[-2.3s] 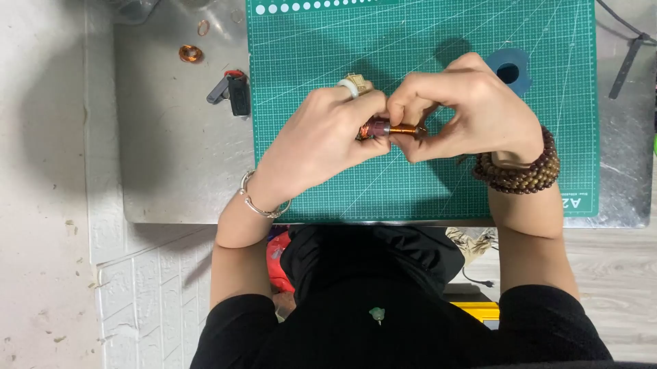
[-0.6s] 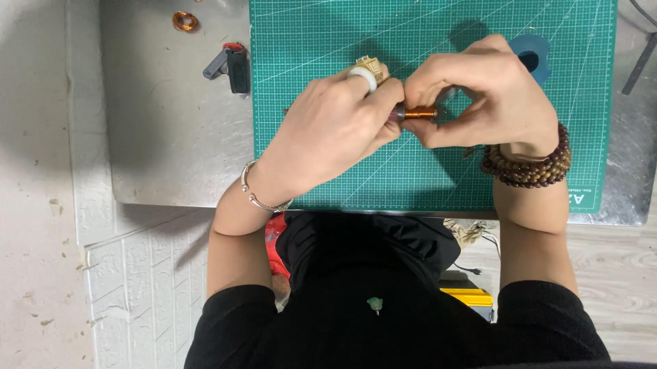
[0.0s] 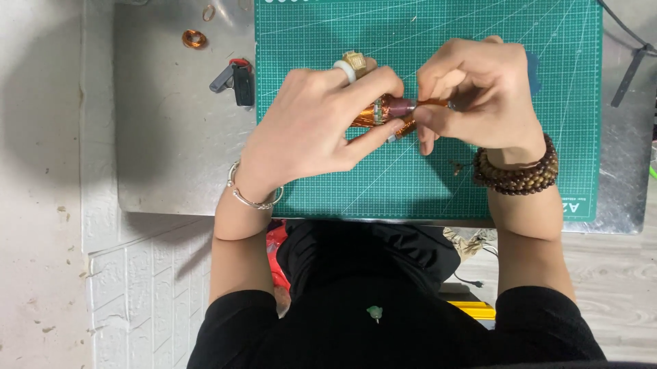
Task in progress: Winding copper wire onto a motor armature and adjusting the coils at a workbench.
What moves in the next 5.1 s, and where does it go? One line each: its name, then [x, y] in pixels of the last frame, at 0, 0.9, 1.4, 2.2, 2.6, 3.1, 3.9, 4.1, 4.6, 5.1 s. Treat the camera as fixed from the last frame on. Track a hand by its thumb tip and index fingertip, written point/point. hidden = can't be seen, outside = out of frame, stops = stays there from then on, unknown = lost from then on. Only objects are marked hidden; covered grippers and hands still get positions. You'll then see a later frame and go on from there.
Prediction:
copper-wound motor armature: [365, 112] [350, 139] [351, 130] [353, 124] [351, 124] [353, 121] [355, 122] [355, 119] stops
short strand of copper wire: [419, 105] [405, 134] [410, 133] [418, 132] [415, 139] [421, 128] [420, 136] [422, 128] [425, 123] [428, 124]
left hand: [403, 122]/[385, 104] [366, 165]/[370, 125] [377, 148]/[367, 129] [372, 138]/[376, 113] [368, 127]/[369, 126] [378, 146]/[381, 108] [378, 130]/[376, 122] [376, 128]/[380, 116] [382, 135]/[382, 100] [378, 118]/[379, 106]
right hand: [405, 106]/[419, 102] [394, 146]/[408, 135] [401, 153]/[408, 128] [405, 150]/[421, 132] [402, 157]/[413, 140] [406, 144]/[422, 127] [409, 151]/[420, 140] [410, 141]/[422, 129] [417, 125]/[425, 118] [409, 130]/[426, 121]

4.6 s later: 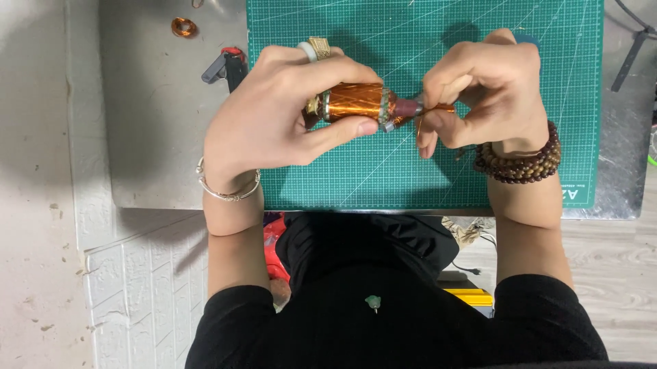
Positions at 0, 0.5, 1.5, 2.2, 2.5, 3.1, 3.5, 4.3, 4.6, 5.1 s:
copper-wound motor armature: [355, 104] [353, 104] [369, 120] [370, 86] [368, 100] [374, 102] [371, 104] [370, 89] [370, 85] [366, 105]
short strand of copper wire: [424, 113] [427, 114] [426, 123] [420, 60] [418, 65] [424, 70] [426, 73] [420, 57] [417, 53] [418, 82]
left hand: [381, 126]/[380, 89] [376, 107]/[377, 95] [421, 126]/[398, 131] [414, 66]/[401, 60] [413, 78]/[413, 61] [419, 81]/[421, 56] [415, 86]/[419, 74] [410, 62]/[417, 31] [408, 56]/[416, 27] [402, 91]/[407, 79]
right hand: [416, 115]/[425, 107] [408, 120]/[425, 110] [411, 127]/[428, 125] [428, 66]/[428, 37] [430, 70]/[435, 64] [431, 67]/[442, 66] [445, 69]/[451, 67] [440, 66]/[436, 60] [437, 53]/[430, 54] [426, 86]/[429, 71]

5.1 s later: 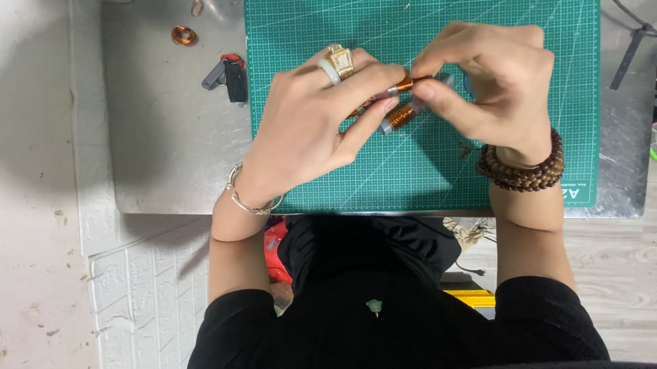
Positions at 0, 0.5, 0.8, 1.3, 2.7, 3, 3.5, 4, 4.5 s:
copper-wound motor armature: [357, 107] [354, 114] [354, 116] [354, 116] [361, 129] [351, 108] [335, 109] [353, 127] [360, 137]
short strand of copper wire: [409, 83] [401, 95] [400, 100] [403, 102] [406, 117] [396, 81] [388, 77] [410, 119] [414, 141]
left hand: [392, 92]/[396, 80] [389, 104]/[389, 92] [391, 108]/[385, 104] [397, 109]/[388, 105] [396, 120]/[388, 111] [380, 92]/[387, 78] [381, 88]/[377, 58] [404, 116]/[392, 101] [384, 103]/[389, 115]
right hand: [416, 87]/[419, 71] [400, 93]/[404, 87] [406, 90]/[400, 94] [401, 95]/[404, 94] [401, 111]/[409, 114] [401, 107]/[404, 57] [401, 88]/[402, 99] [439, 116]/[426, 90] [399, 137]/[419, 128]

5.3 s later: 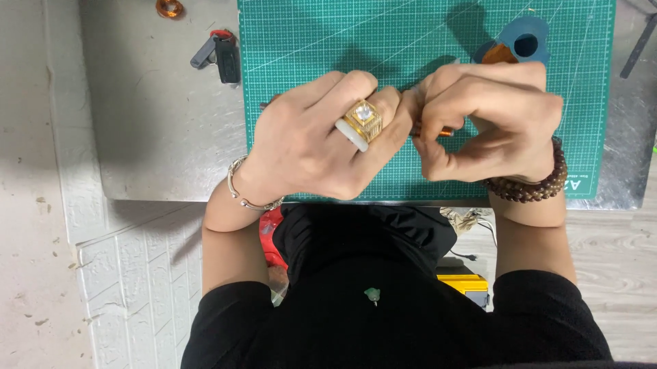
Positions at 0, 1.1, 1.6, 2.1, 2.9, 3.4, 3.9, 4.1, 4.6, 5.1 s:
copper-wound motor armature: [364, 123] [365, 127] [363, 133] [360, 139] [339, 94] [339, 84] [334, 88] [335, 88] [349, 72] [350, 76]
short strand of copper wire: [418, 129] [421, 135] [417, 141] [414, 150] [375, 94] [378, 85] [375, 90] [375, 92] [395, 71] [396, 77]
left hand: [394, 93]/[388, 111] [401, 100]/[399, 105] [400, 119]/[400, 113] [406, 146]/[383, 126] [360, 135]/[361, 105] [365, 99]/[362, 88] [360, 100]/[365, 93] [361, 102]/[365, 97] [363, 88]/[367, 64] [365, 89]/[371, 68]
right hand: [401, 124]/[427, 140] [404, 136]/[424, 128] [404, 146]/[425, 133] [403, 154]/[416, 143] [368, 101]/[373, 99] [371, 88]/[376, 89] [368, 103]/[371, 94] [369, 106]/[373, 96] [385, 80]/[393, 74] [387, 81]/[394, 79]

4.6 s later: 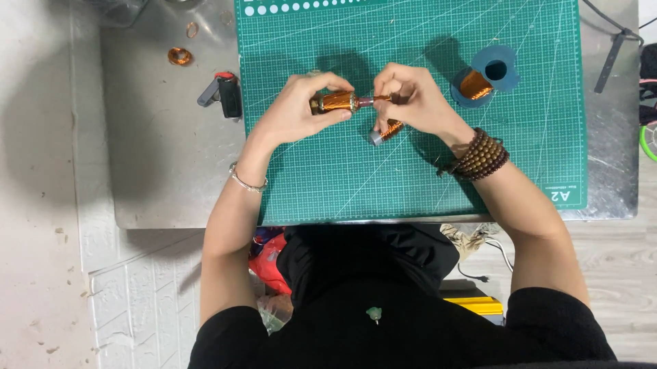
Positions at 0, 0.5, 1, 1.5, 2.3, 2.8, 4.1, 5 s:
copper-wound motor armature: [337, 101] [337, 104] [345, 109] [345, 114] [346, 118] [349, 124] [350, 125] [355, 137]
short strand of copper wire: [378, 98] [378, 103] [386, 102] [386, 109] [388, 115] [392, 119] [390, 117] [402, 137]
left hand: [351, 114]/[353, 94] [352, 115]/[356, 97] [352, 120]/[358, 94] [352, 125]/[357, 97] [355, 131]/[357, 100] [359, 133]/[360, 107] [353, 126]/[356, 112] [359, 134]/[368, 126]
right hand: [370, 106]/[376, 101] [371, 107]/[376, 105] [379, 110]/[382, 102] [379, 117]/[384, 107] [381, 126]/[390, 112] [383, 128]/[394, 116] [381, 127]/[391, 116] [396, 139]/[407, 136]

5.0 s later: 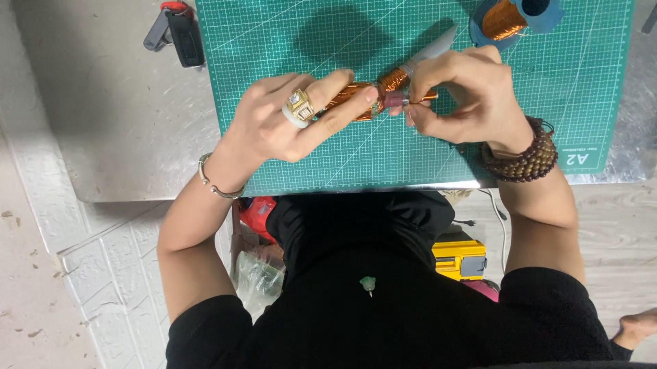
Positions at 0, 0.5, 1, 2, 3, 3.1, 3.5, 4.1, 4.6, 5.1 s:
copper-wound motor armature: [351, 101] [359, 128] [361, 132] [359, 143] [345, 109] [343, 101] [343, 98] [355, 101] [352, 110] [348, 113]
short strand of copper wire: [413, 100] [427, 128] [429, 127] [426, 151] [412, 116] [407, 111] [406, 102] [423, 103] [417, 106] [420, 109]
left hand: [357, 99]/[370, 90] [371, 134]/[384, 126] [374, 139]/[384, 131] [370, 147]/[379, 140] [361, 137]/[371, 96] [361, 123]/[364, 103] [358, 124]/[359, 87] [372, 123]/[368, 85] [365, 119]/[371, 113] [370, 138]/[380, 96]
right hand: [404, 102]/[419, 100] [416, 136]/[429, 132] [410, 135]/[430, 112] [405, 155]/[427, 137] [394, 124]/[410, 115] [390, 123]/[405, 115] [391, 105]/[407, 105] [400, 119]/[424, 101] [395, 118]/[420, 107] [392, 123]/[414, 106]

